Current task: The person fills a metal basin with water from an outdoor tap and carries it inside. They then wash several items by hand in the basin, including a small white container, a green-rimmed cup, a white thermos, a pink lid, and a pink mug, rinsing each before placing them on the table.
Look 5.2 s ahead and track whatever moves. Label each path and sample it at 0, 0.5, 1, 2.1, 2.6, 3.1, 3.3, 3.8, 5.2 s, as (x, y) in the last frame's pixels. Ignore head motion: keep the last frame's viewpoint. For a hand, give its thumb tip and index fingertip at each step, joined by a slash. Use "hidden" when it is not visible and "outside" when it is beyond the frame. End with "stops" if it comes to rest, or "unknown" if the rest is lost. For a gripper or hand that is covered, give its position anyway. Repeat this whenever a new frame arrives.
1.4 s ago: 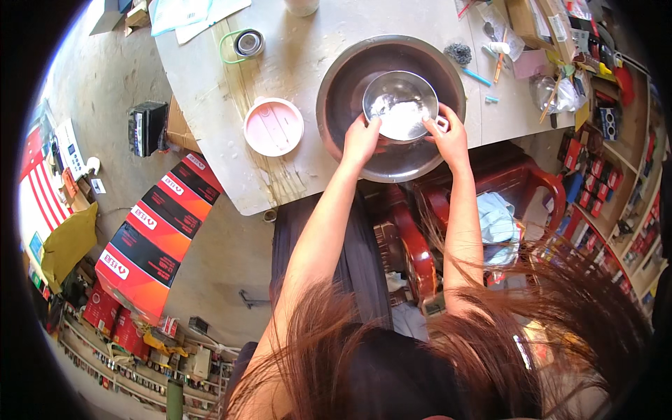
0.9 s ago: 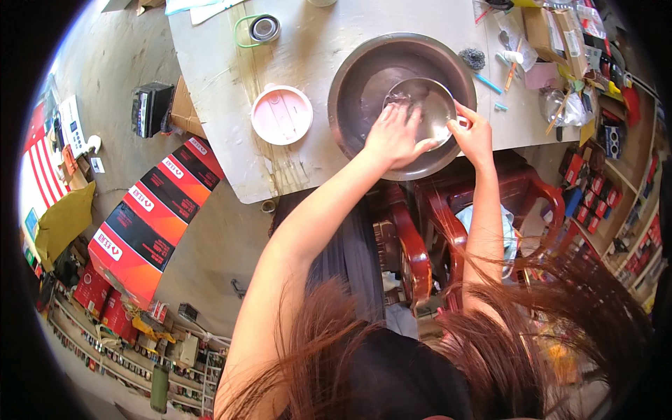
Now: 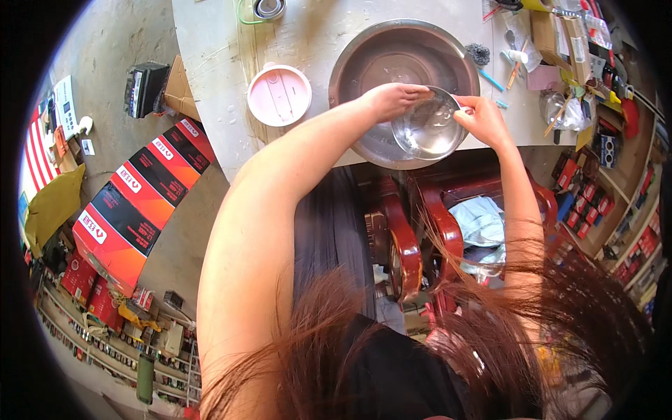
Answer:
pink mug with steel interior: (428, 123) (443, 101) (454, 120) (399, 85) (410, 84) (431, 110) (434, 110) (442, 116) (537, 185)
left hand: (399, 108)/(413, 97) (449, 157)/(452, 138) (424, 152)/(433, 135) (421, 109)/(365, 91) (416, 118)/(372, 80) (398, 111)/(386, 97) (404, 96)/(407, 100) (418, 122)/(414, 92) (359, 127)/(364, 123)
right hand: (458, 114)/(455, 98) (473, 102)/(477, 87) (484, 117)/(489, 101) (414, 103)/(400, 105) (410, 98)/(410, 90) (426, 121)/(407, 118) (413, 115)/(399, 131) (463, 127)/(445, 120) (511, 163)/(515, 139)

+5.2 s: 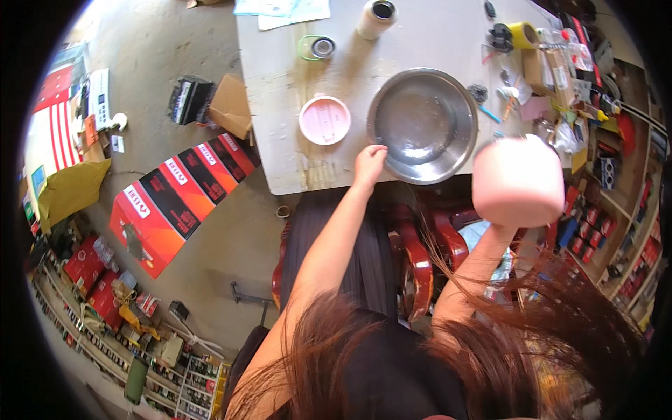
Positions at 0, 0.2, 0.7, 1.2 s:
pink mug with steel interior: (517, 182) (448, 144) (457, 139) (445, 138)
left hand: (382, 151)/(386, 148) (382, 154)/(385, 151) (322, 139)/(309, 146) (309, 146)/(309, 145)
right hand: (496, 168)/(496, 150) (480, 140)/(476, 143) (495, 135)/(488, 138) (486, 134)/(473, 134)

